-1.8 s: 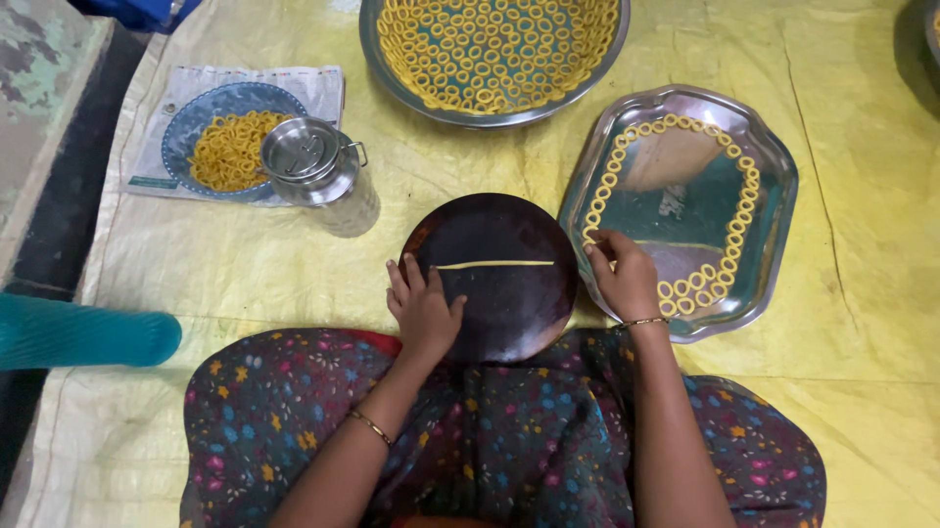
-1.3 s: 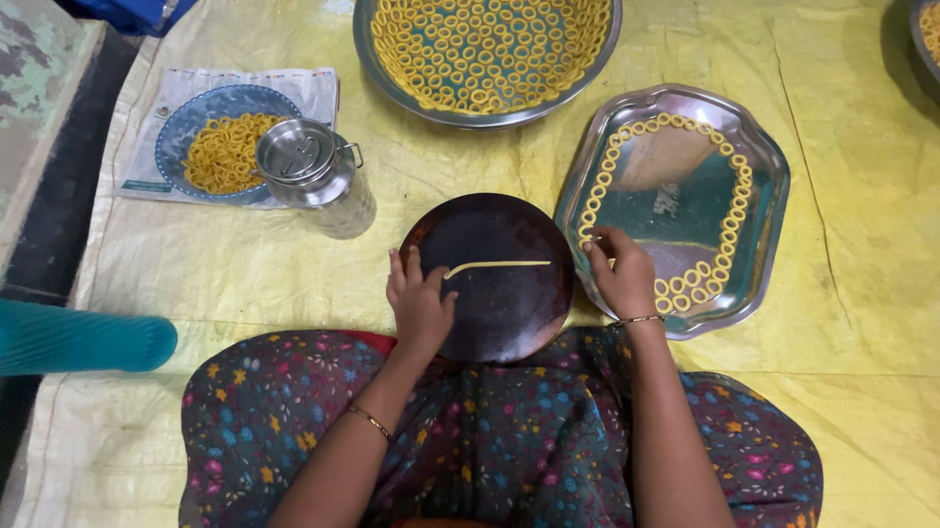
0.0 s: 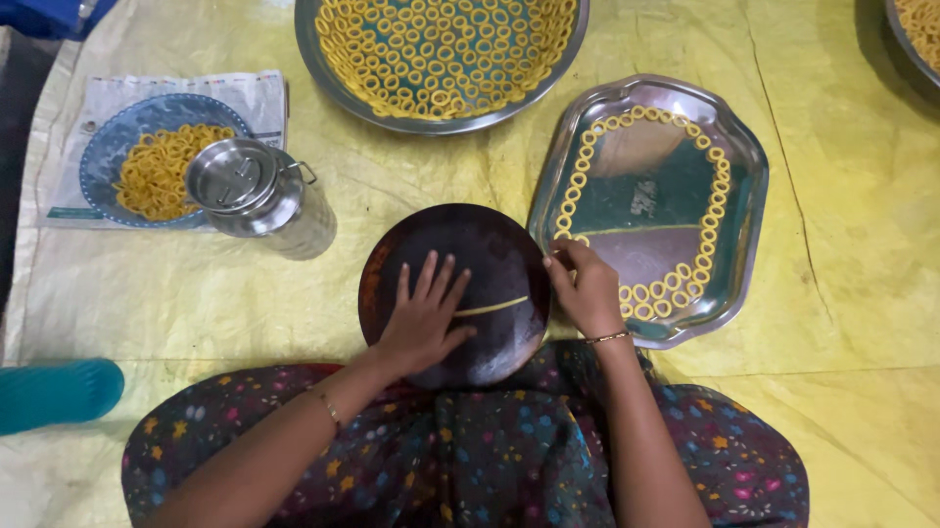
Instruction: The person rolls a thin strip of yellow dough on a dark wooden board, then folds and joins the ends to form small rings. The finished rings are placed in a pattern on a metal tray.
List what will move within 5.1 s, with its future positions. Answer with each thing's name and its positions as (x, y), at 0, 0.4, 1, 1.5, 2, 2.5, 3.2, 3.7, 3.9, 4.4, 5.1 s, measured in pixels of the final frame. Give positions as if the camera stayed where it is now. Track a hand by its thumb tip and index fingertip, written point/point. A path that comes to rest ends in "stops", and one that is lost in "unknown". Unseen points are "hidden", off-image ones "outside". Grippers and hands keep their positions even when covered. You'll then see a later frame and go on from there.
thin yellow dough strip: (463, 312) (458, 282) (460, 327) (447, 267) (454, 317) (450, 294) (446, 276) (453, 309) (449, 280) (455, 321) (462, 318)
left hand: (474, 332)/(463, 272) (464, 261)/(437, 210) (473, 363)/(469, 301) (463, 234)/(439, 184) (494, 340)/(487, 275) (493, 287)/(484, 226) (504, 245)/(475, 192) (529, 319)/(517, 254) (516, 243)/(492, 188) (548, 340)/(543, 277) (561, 358)/(569, 292)

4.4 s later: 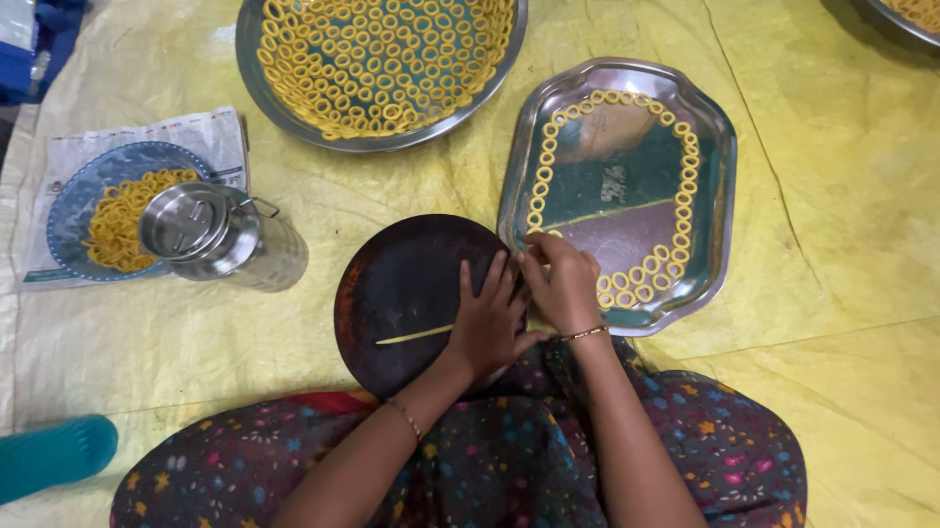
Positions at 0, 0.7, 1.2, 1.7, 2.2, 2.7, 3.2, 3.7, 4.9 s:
thin yellow dough strip: (446, 329) (453, 325) (448, 302) (450, 316) (447, 291) (454, 309) (448, 296) (442, 282) (453, 316)
left hand: (542, 335)/(528, 273) (556, 352)/(556, 285) (541, 275)/(531, 219) (530, 319)/(511, 255) (516, 261)/(489, 205) (538, 299)/(520, 241) (525, 301)/(503, 241) (492, 253)/(466, 200) (482, 313)/(462, 253)
right hand: (523, 256)/(528, 241) (531, 247)/(535, 233) stops

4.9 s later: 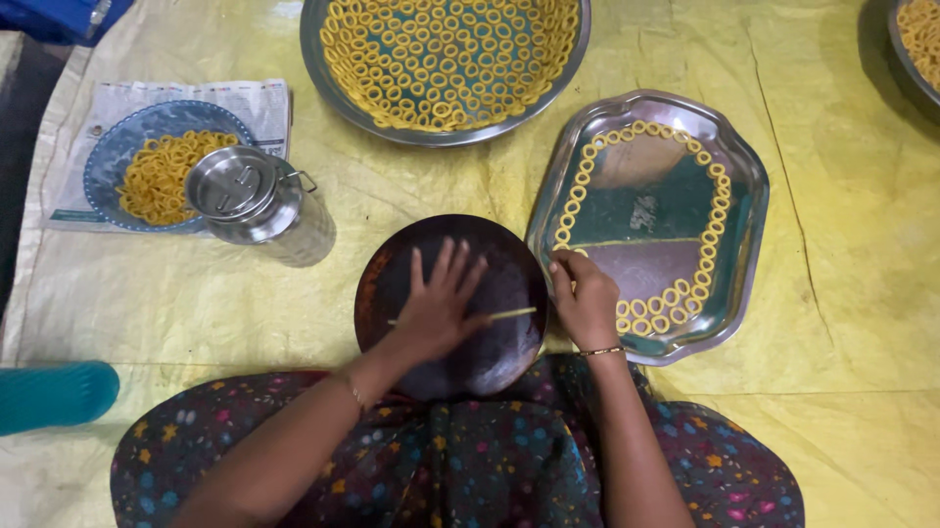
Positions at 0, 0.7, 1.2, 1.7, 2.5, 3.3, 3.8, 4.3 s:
thin yellow dough strip: (461, 320) (459, 325) (464, 322) (458, 316) (449, 290) (449, 299) (452, 324) (454, 288)
left hand: (490, 321)/(479, 260) (467, 316)/(449, 257) (408, 324)/(404, 317) (394, 313)/(393, 306) (480, 257)/(458, 209) (493, 272)/(469, 217) (508, 351)/(502, 287) (527, 254)/(506, 199)
right hand: (554, 265)/(555, 255) (558, 259)/(561, 249) (557, 258)/(558, 249) (555, 259)/(558, 248) (566, 260)/(572, 249) (551, 270)/(556, 258) (547, 268)/(553, 257) (570, 253)/(573, 244)

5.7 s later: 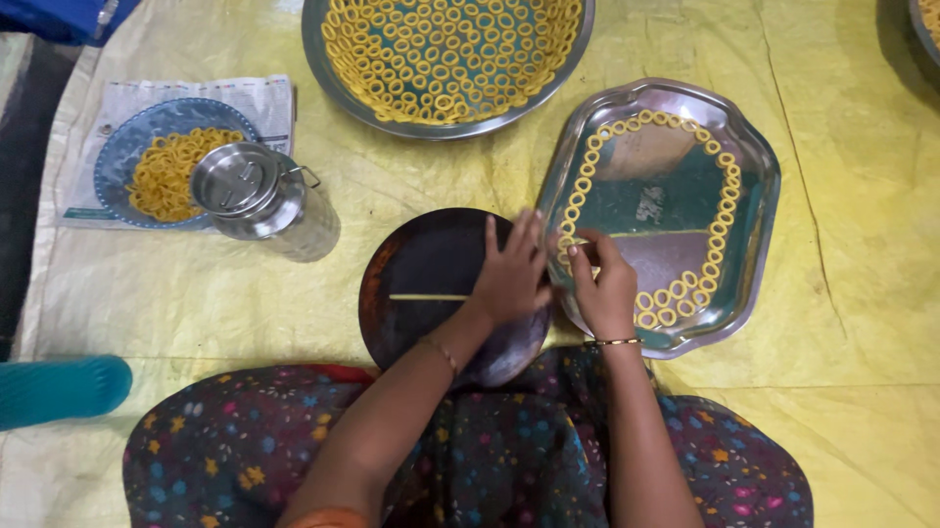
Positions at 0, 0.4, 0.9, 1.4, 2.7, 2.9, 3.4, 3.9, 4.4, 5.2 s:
thin yellow dough strip: (464, 299) (468, 309) (472, 293) (469, 329) (469, 283) (467, 310) (473, 275) (470, 331) (476, 281) (465, 326)
left hand: (562, 290)/(556, 227) (569, 341)/(571, 281) (570, 259)/(558, 205) (556, 362)/(553, 297) (534, 255)/(517, 198) (526, 329)/(515, 266) (516, 217)/(491, 169) (495, 368)/(484, 299) (487, 238)/(466, 184) (503, 357)/(507, 319)
right hand: (574, 249)/(580, 234) (589, 242)/(604, 220) (589, 246)/(601, 224) (574, 248)/(585, 225) (571, 251)/(581, 229) (568, 250)/(580, 230) (584, 247)/(584, 236) (580, 248)/(577, 239) (583, 248)/(577, 243) (563, 259)/(568, 246)

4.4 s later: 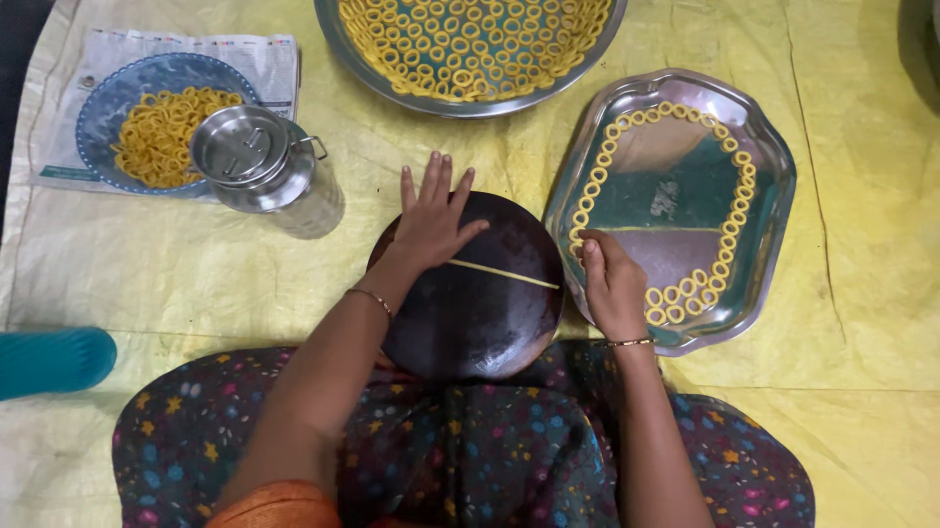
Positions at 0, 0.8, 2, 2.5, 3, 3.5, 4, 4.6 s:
thin yellow dough strip: (477, 267) (465, 312) (478, 273) (484, 259) (477, 249) (477, 260) (472, 270) (461, 251)
left hand: (491, 223)/(472, 167) (502, 346)/(507, 307) (434, 265)/(436, 245) (431, 260)/(434, 246) (402, 234)/(398, 227) (476, 244)/(446, 195) (470, 265)/(453, 209) (474, 195)/(435, 150)
right hand: (591, 240)/(584, 234) (569, 250)/(575, 237) (577, 249)/(583, 231) (600, 275)/(602, 249) (561, 292)/(568, 279) (534, 288)/(541, 284) (526, 299)/(530, 296) (563, 262)/(564, 255)

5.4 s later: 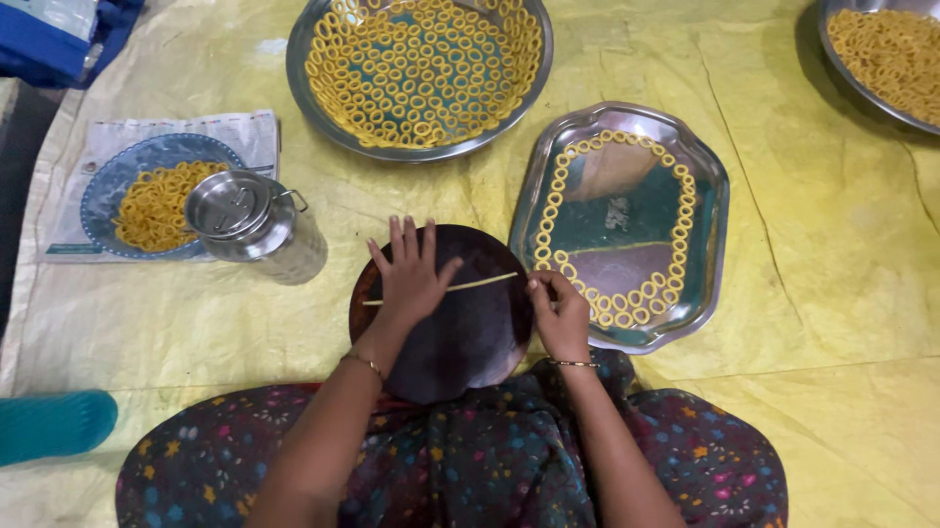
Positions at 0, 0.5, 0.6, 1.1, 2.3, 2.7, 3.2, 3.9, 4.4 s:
thin yellow dough strip: (441, 290) (443, 299) (444, 299) (450, 289) (452, 291) (449, 287) (449, 298) (446, 311) (444, 334)
left hand: (460, 258)/(429, 216) (479, 277)/(451, 229) (443, 292)/(406, 246) (414, 322)/(369, 293) (425, 333)/(384, 293) (385, 271)/(340, 246) (442, 282)/(426, 230) (434, 302)/(414, 250) (436, 358)/(430, 298)

